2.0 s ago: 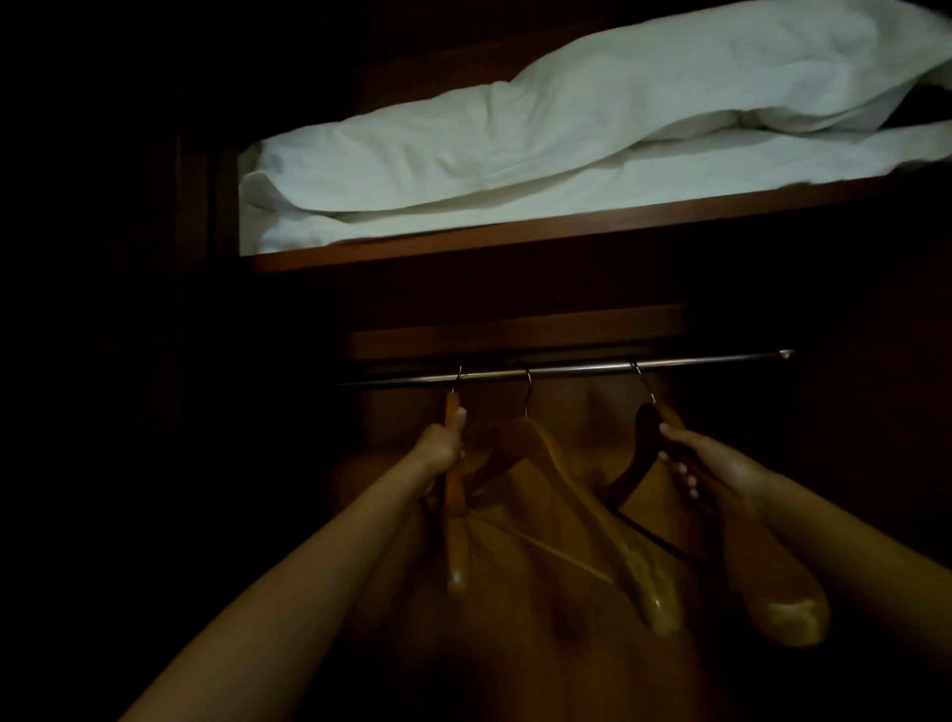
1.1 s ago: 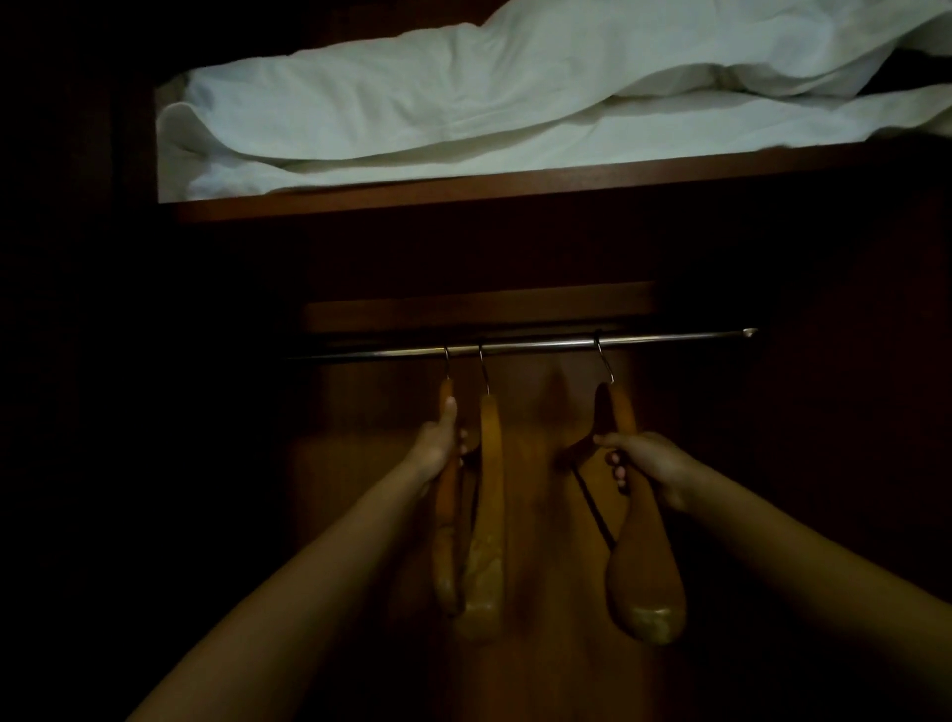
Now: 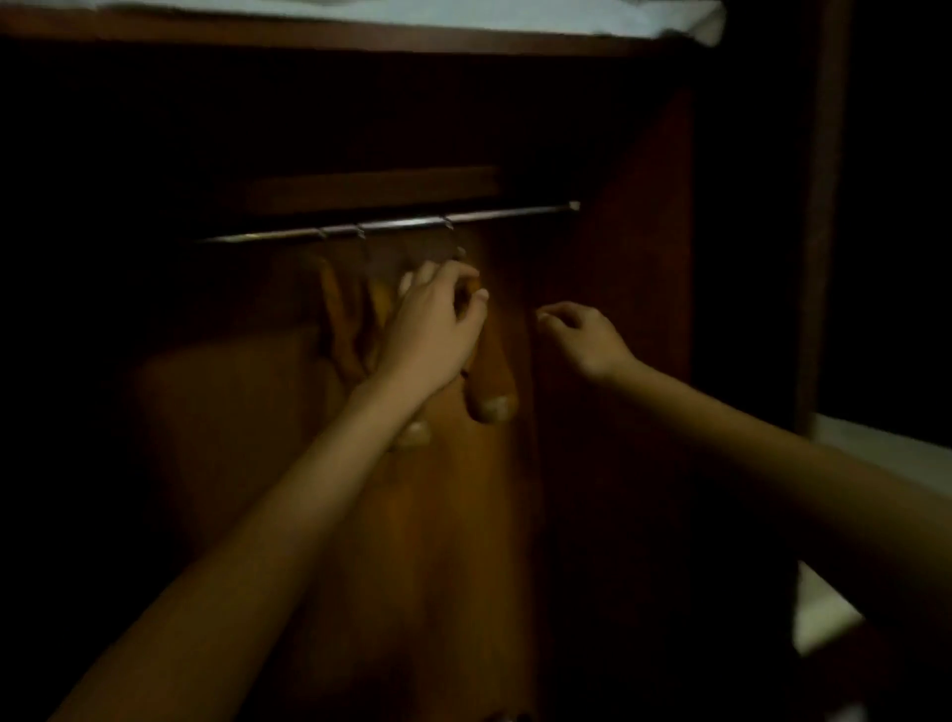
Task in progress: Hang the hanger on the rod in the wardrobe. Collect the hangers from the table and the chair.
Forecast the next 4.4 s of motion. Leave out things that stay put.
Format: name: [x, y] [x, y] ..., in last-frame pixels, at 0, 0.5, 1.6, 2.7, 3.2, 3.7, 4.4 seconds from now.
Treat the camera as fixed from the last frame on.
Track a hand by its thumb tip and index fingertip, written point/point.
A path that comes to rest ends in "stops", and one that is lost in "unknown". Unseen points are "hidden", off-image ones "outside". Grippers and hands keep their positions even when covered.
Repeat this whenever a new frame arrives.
left hand: [482, 289]/[474, 273] outside unknown
right hand: [543, 314]/[538, 313] outside unknown

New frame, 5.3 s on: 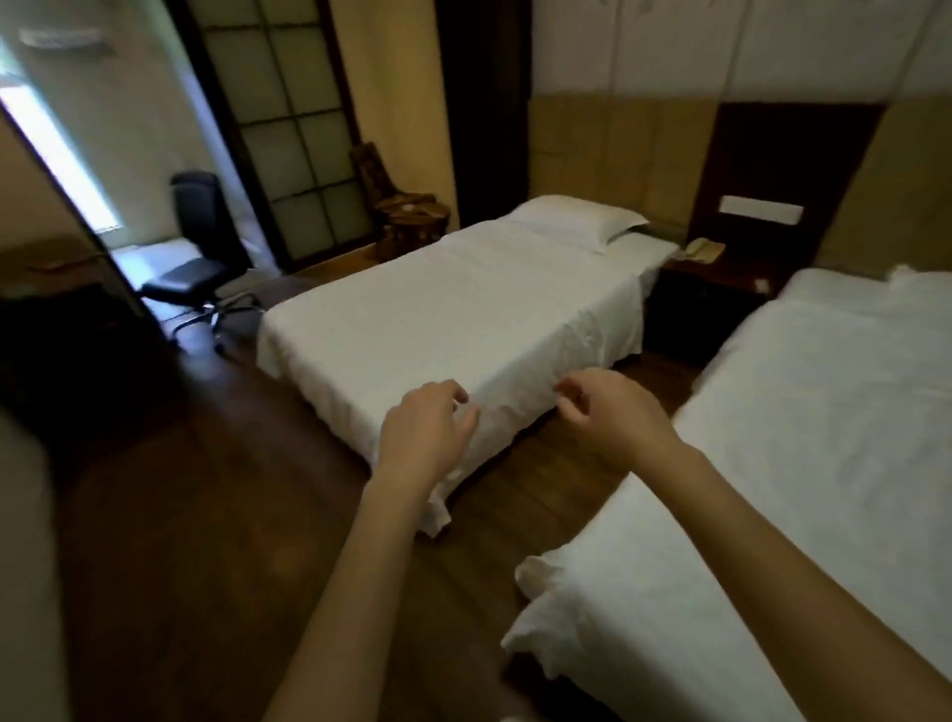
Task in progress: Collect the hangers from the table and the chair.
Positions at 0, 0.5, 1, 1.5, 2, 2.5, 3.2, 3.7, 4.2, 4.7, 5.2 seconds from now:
wooden hanger with metal hook: hidden [50, 264] [50, 264] [50, 264] [50, 264] [50, 264] [50, 264] [45, 264] [43, 259] [89, 218] [142, 211]
left hand: [479, 400]/[468, 396] [168, 330]/[160, 334] [67, 281]/[61, 285] [32, 251]/[29, 257] [25, 226]/[25, 231] [53, 213]/[52, 218] [43, 237]/[42, 243] [40, 249]/[41, 254] [32, 238]/[32, 243] [65, 204]/[68, 206] [115, 193]/[118, 194]
right hand: [557, 394]/[556, 387] [243, 323]/[242, 325] [120, 277]/[122, 280] [73, 245]/[73, 246] [53, 227]/[53, 228] [71, 215]/[71, 217] [51, 238]/[45, 240] [60, 265]/[45, 265] [52, 259]/[47, 261] [87, 220]/[87, 220] [142, 212]/[144, 214]

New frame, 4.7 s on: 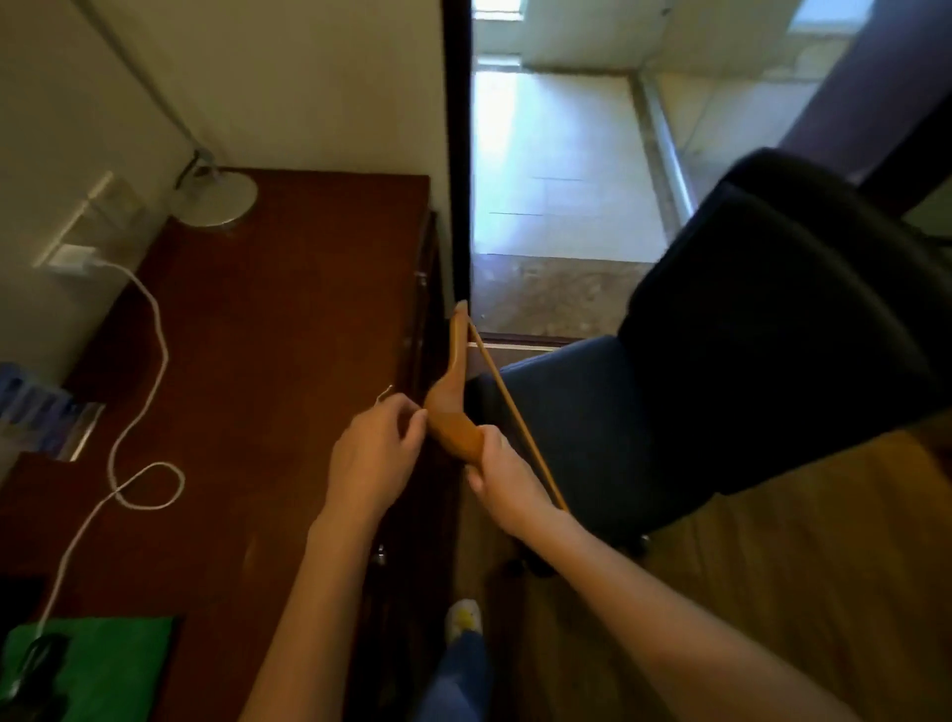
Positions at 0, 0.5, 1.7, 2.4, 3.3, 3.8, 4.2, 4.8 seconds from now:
wooden hanger with metal hook: [476, 417] [672, 518] outside outside outside outside outside outside
left hand: [428, 413]/[431, 418] [662, 547]/[662, 534] outside outside outside outside outside outside
right hand: [465, 465]/[468, 436] [675, 562]/[674, 566] outside outside outside outside outside outside

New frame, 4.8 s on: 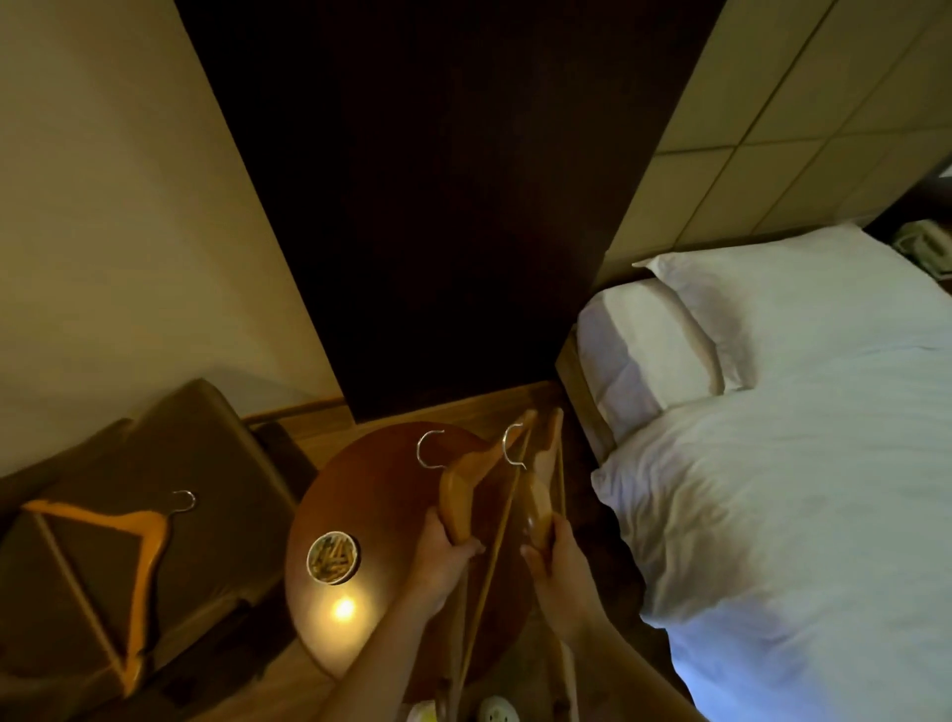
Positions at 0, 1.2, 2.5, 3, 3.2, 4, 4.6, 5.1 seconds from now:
wooden hanger with metal hook: [547, 529] [557, 547] [171, 554] [172, 441] [183, 436] [146, 406] [41, 471] outside
wooden hanger with metal hook: [469, 529] [520, 529] [210, 547] [208, 456] [220, 451] [185, 422] [105, 471] outside
wooden hanger with metal hook: [116, 563] [116, 563] [116, 563] [115, 546] [137, 551] [139, 463] [38, 528] outside
left hand: [482, 546]/[464, 515] [557, 540]/[554, 519] [51, 632]/[59, 630] [113, 546]/[126, 543] [154, 551]/[129, 559] [71, 479]/[96, 460] outside outside
right hand: [525, 548]/[525, 527] [535, 581]/[531, 517] [70, 591]/[178, 494] [157, 477]/[167, 443] [158, 474]/[181, 443] [80, 427]/[151, 396] outside/[89, 438] unknown

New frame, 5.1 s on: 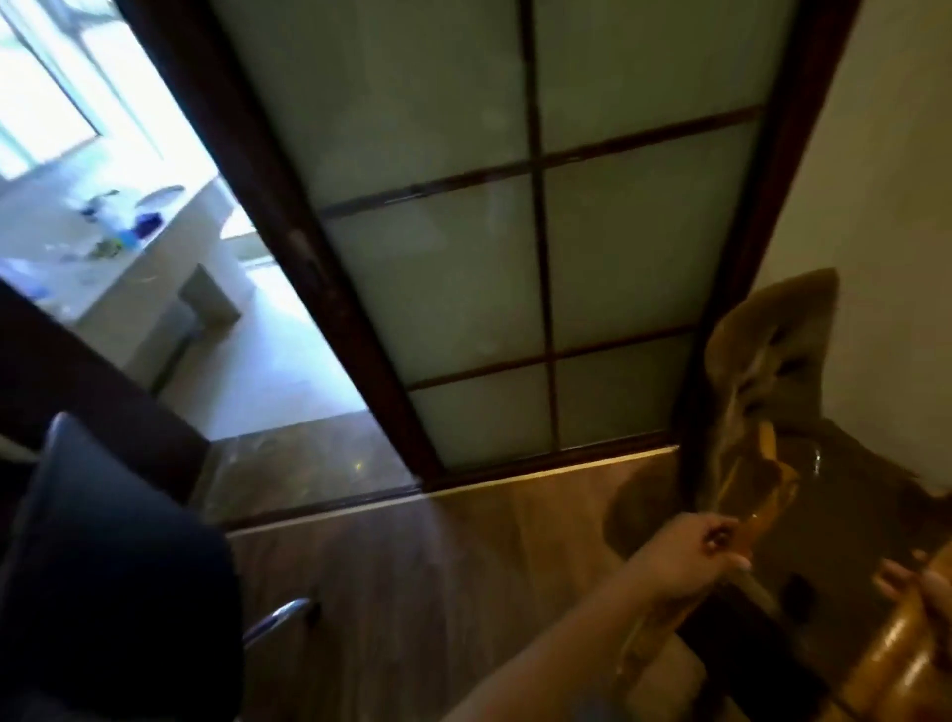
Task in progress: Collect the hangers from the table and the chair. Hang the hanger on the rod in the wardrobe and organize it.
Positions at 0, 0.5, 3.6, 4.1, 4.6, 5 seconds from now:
wooden hanger with metal hook: outside [680, 587] hidden hidden hidden hidden
wooden hanger with metal hook: [919, 614] [658, 587] hidden hidden hidden hidden
wooden hanger with metal hook: [729, 543] [549, 576] hidden hidden hidden hidden
left hand: [736, 566]/[736, 541] [540, 596]/[547, 576] unknown

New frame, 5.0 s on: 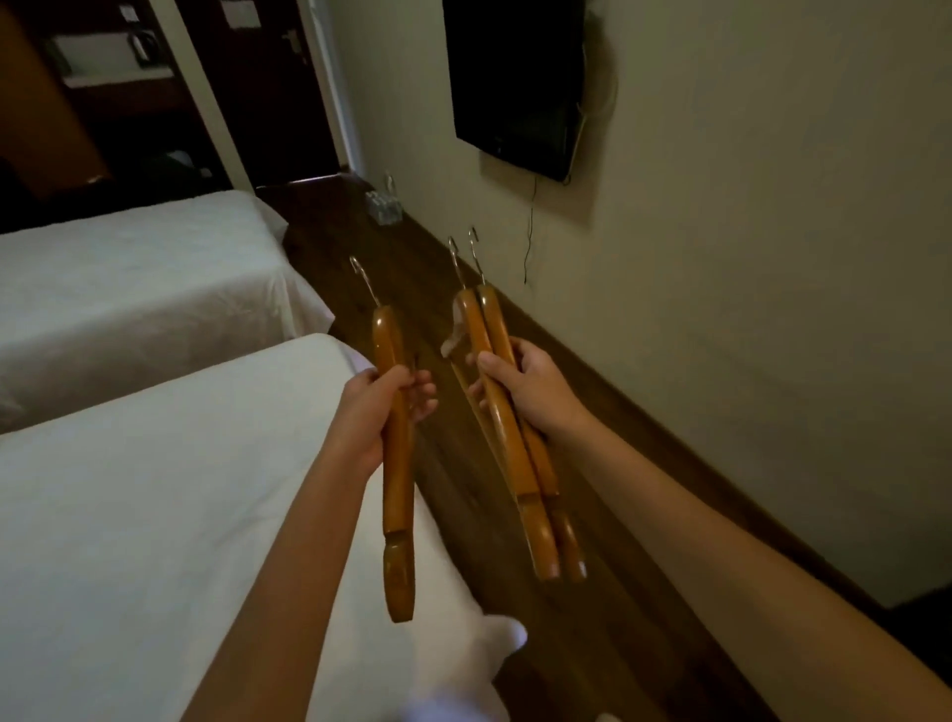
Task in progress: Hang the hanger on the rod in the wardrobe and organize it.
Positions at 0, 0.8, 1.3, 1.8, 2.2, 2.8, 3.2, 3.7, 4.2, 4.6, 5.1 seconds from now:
wooden hanger with metal hook: [513, 395] [500, 187] [458, 125] [381, 98] [346, 75] [311, 55] [269, 52] [222, 63] [155, 54] [92, 56] [39, 49]
wooden hanger with metal hook: [492, 395] [489, 189] [450, 126] [375, 101] [340, 76] [307, 56] [266, 53] [219, 64] [153, 54] [91, 56] [19, 45]
wooden hanger with metal hook: [397, 424] [422, 205] [397, 134] [357, 110] [320, 81] [297, 58] [259, 56] [215, 67] [152, 54] [87, 57] [15, 45]
left hand: [413, 372]/[415, 366] [428, 168]/[414, 176] [404, 109]/[399, 117] [361, 96]/[358, 99] [322, 64]/[321, 67] [298, 46]/[300, 49] [259, 43]/[257, 48] [214, 57]/[214, 63] [143, 41]/[142, 47] [85, 50]/[83, 53] [16, 38]/[12, 41]
right hand: [478, 354]/[483, 343] [483, 168]/[477, 165] [444, 111]/[441, 108] [369, 89]/[365, 91] [334, 65]/[330, 65] [303, 50]/[299, 49] [261, 47]/[257, 45] [214, 58]/[211, 58] [144, 44]/[138, 45] [86, 51]/[81, 52] [29, 44]/[29, 49]

